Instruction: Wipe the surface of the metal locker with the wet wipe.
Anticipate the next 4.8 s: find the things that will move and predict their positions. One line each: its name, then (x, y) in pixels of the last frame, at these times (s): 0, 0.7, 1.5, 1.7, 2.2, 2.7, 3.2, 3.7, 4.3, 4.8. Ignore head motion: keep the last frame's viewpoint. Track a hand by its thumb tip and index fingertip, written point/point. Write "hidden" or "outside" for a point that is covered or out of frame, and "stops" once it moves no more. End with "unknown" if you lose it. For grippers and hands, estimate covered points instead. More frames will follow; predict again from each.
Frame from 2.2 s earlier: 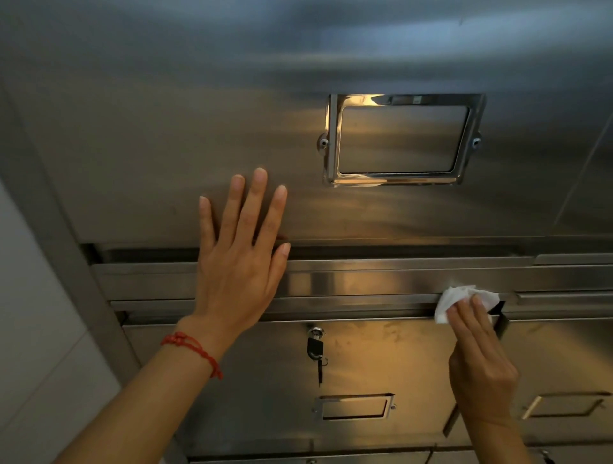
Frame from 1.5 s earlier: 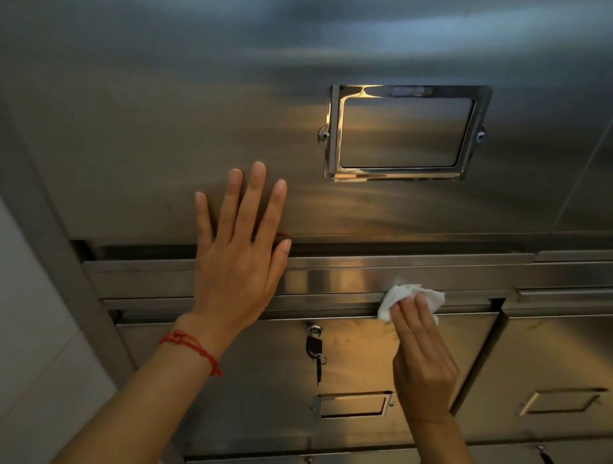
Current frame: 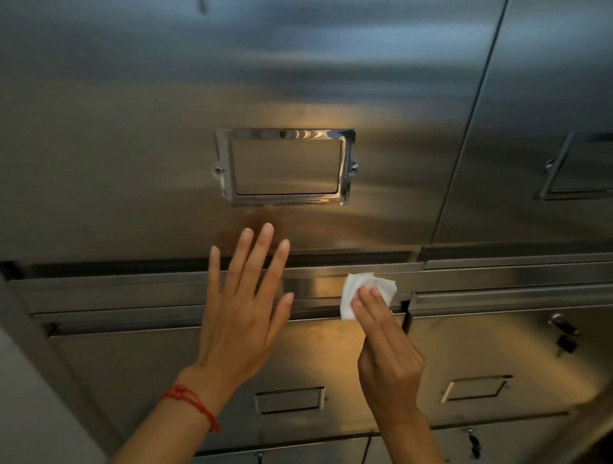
white wet wipe: (367, 293) (405, 268) (386, 270) (373, 270) (385, 269) (392, 268) (400, 267) (377, 269) (365, 268) (315, 271)
left hand: (286, 285)/(278, 236) (319, 247)/(310, 197) (306, 236)/(298, 188) (307, 237)/(298, 189) (306, 240)/(299, 188) (307, 239)/(300, 188) (309, 239)/(300, 190) (308, 240)/(300, 189) (302, 240)/(299, 191) (277, 232)/(272, 183)
right hand: (362, 317)/(358, 297) (405, 285)/(396, 268) (377, 291)/(375, 269) (372, 286)/(364, 270) (386, 285)/(375, 269) (387, 285)/(382, 269) (389, 286)/(388, 268) (373, 284)/(364, 268) (359, 284)/(354, 268) (313, 286)/(303, 269)

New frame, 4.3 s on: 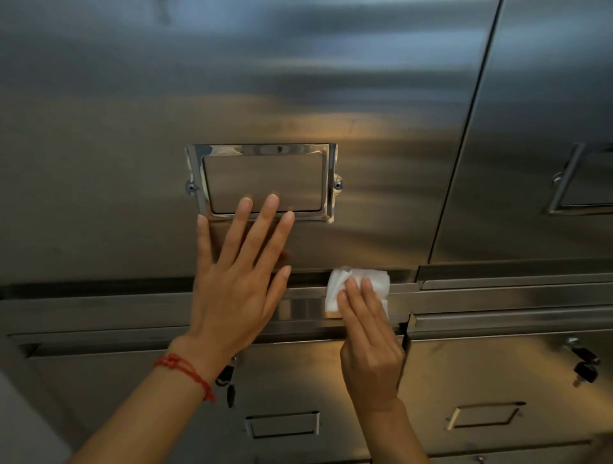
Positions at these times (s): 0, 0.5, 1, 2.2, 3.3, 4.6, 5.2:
white wet wipe: (357, 289) (302, 292) (290, 291) (223, 295) (276, 290) (279, 292) (225, 294)
left hand: (287, 259)/(283, 208) (260, 251)/(253, 199) (217, 245)/(203, 194) (160, 251)/(143, 199) (170, 254)/(143, 200) (172, 253)/(143, 198) (135, 249)/(107, 196)
right hand: (350, 307)/(346, 289) (299, 308)/(290, 289) (286, 308)/(277, 290) (220, 312)/(211, 294) (263, 312)/(264, 291) (269, 311)/(268, 294) (212, 315)/(208, 294)

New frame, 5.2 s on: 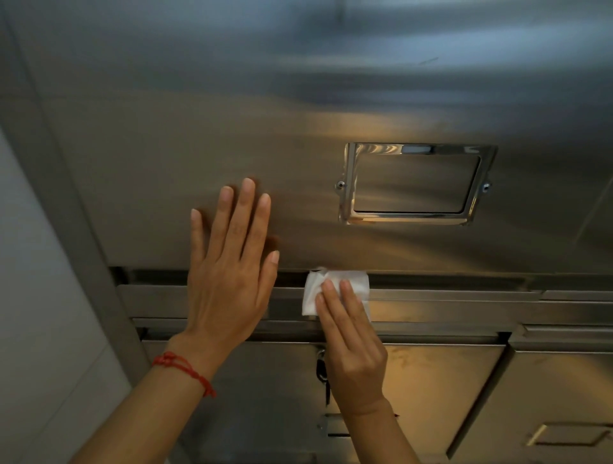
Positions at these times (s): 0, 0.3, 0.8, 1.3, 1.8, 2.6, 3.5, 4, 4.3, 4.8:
white wet wipe: (336, 292) (304, 292) (289, 291) (282, 291) (318, 291) (317, 291) (227, 290) (241, 291) (270, 290) (318, 292)
left hand: (270, 243)/(254, 190) (251, 240)/(238, 189) (244, 244)/(238, 194) (241, 245)/(236, 194) (242, 247)/(235, 196) (242, 245)/(234, 195) (191, 239)/(177, 188) (202, 241)/(180, 188) (214, 240)/(188, 190) (252, 242)/(229, 191)
right hand: (322, 312)/(322, 290) (301, 308)/(292, 290) (286, 309)/(277, 289) (279, 309)/(271, 292) (311, 312)/(305, 291) (311, 309)/(303, 289) (218, 306)/(212, 288) (238, 306)/(228, 288) (273, 306)/(260, 289) (309, 310)/(305, 290)

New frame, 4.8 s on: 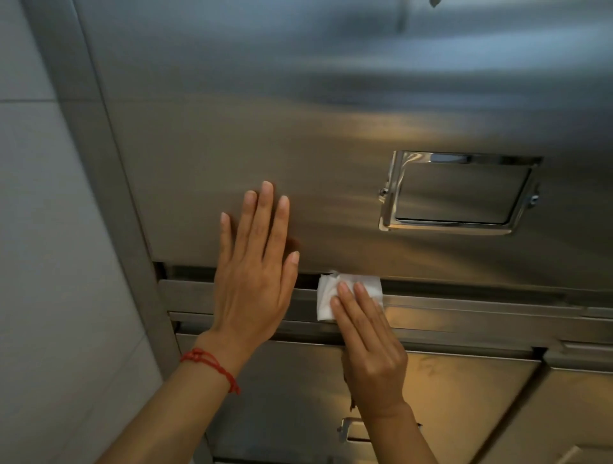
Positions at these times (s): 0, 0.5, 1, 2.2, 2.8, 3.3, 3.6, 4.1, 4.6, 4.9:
white wet wipe: (350, 296) (394, 298) (439, 301) (362, 296) (388, 298) (457, 301) (469, 303) (489, 310) (580, 318) outside
left hand: (291, 245)/(272, 194) (311, 243)/(291, 193) (315, 242)/(290, 191) (315, 244)/(291, 192) (317, 246)/(291, 195) (322, 247)/(291, 194) (334, 256)/(308, 202) (407, 302)/(396, 250) (523, 331)/(490, 278) outside/(604, 294)
right hand: (340, 314)/(338, 294) (386, 320)/(385, 298) (427, 323)/(426, 302) (348, 318)/(350, 294) (381, 319)/(379, 297) (444, 332)/(445, 304) (449, 331)/(459, 304) (495, 336)/(477, 314) (574, 371)/(577, 326) outside

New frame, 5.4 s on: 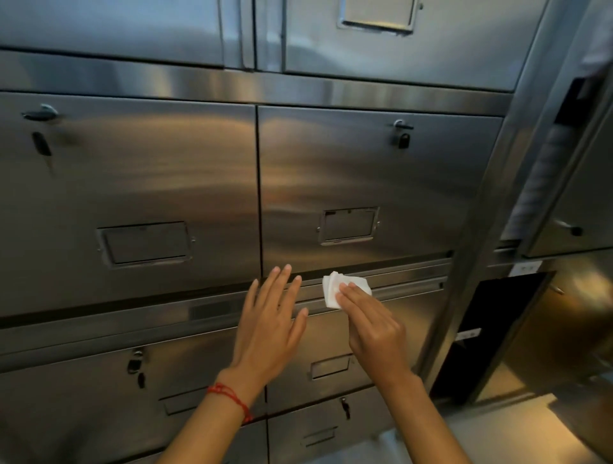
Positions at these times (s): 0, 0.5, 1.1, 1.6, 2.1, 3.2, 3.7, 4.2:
white wet wipe: (345, 289) (445, 280) outside outside hidden hidden hidden hidden
left hand: (305, 306)/(296, 282) (413, 296)/(399, 274) (575, 288)/(557, 275) outside unknown
right hand: (348, 311)/(339, 294) (444, 310)/(441, 285) (609, 313)/(611, 290) outside unknown

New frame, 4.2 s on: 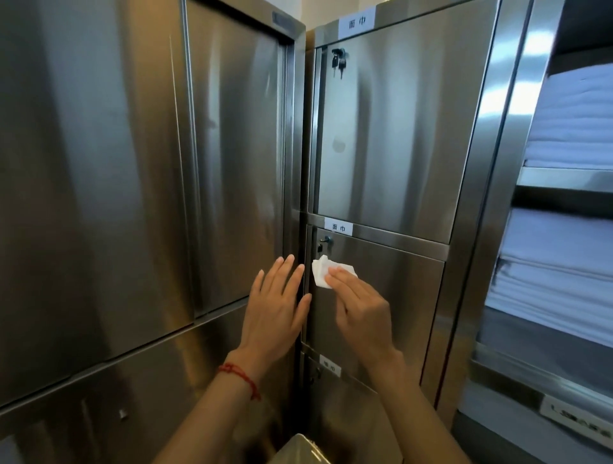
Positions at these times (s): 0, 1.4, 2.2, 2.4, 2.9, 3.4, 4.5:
white wet wipe: (332, 272) (313, 189) (322, 157) (320, 150) (319, 137) stops
left hand: (308, 295)/(300, 271) (300, 194)/(297, 182) (304, 164)/(301, 151) (303, 158)/(300, 144) (302, 158)/(295, 136) (298, 158)/(295, 139) (294, 155)/(293, 135)
right hand: (330, 291)/(331, 274) (312, 199)/(313, 190) (323, 169)/(319, 158) (320, 161)/(317, 151) (321, 147)/(315, 138) (319, 153)/(313, 141) (318, 158)/(314, 145)

